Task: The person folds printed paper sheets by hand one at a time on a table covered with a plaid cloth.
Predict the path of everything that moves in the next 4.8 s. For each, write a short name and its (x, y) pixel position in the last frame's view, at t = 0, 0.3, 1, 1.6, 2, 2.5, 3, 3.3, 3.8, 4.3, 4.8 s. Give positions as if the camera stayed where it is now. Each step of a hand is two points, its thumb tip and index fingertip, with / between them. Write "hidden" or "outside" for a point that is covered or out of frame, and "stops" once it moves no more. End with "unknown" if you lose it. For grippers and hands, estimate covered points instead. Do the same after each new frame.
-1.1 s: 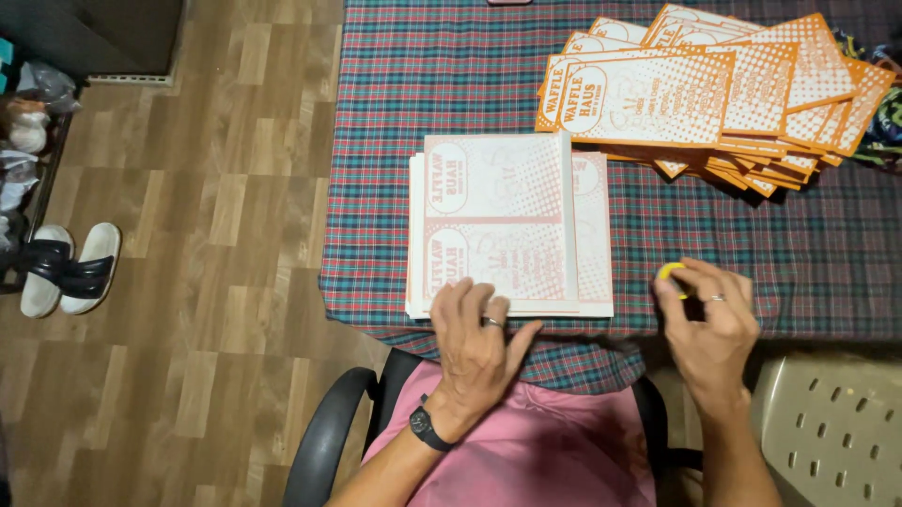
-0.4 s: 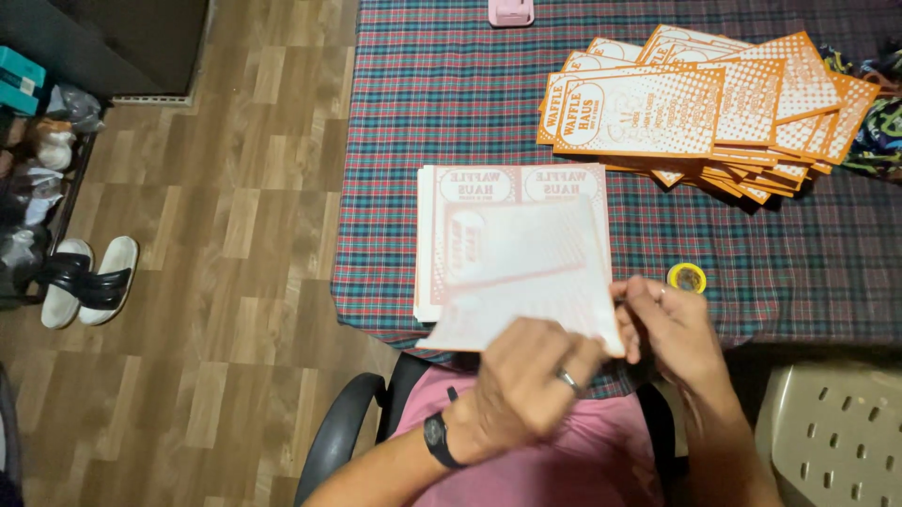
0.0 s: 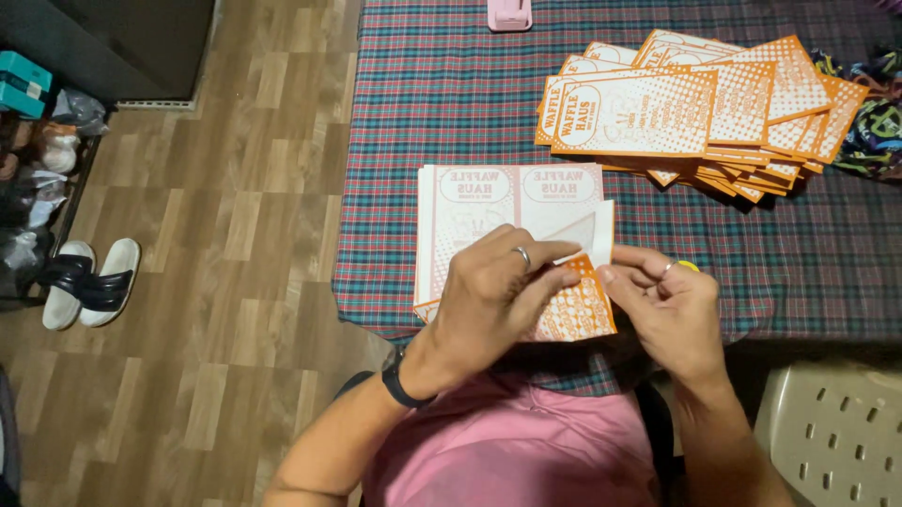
orange and white printed paper sheet: (543, 275) (535, 281) (536, 267) (551, 295) (541, 286) (530, 306) (529, 304) (528, 305) (588, 243) (529, 223) (529, 225)
left hand: (577, 272)/(575, 248) (621, 394)/(609, 403) (591, 333)/(601, 326) (581, 266)/(582, 225) (563, 249)/(559, 233) (551, 257)/(546, 245) (545, 253)/(541, 250) (540, 249)/(534, 245) (537, 234)/(556, 232) (501, 293)/(498, 290) (495, 297)/(496, 286)
right hand: (602, 276)/(598, 249) (584, 277)/(607, 254) (594, 274)/(604, 239) (586, 297)/(571, 272) (602, 313)/(607, 287) (615, 314)/(617, 309) (610, 316)/(615, 294) (607, 306)/(615, 301) (651, 244)/(651, 246) (563, 297)/(553, 292) (568, 300)/(551, 290)

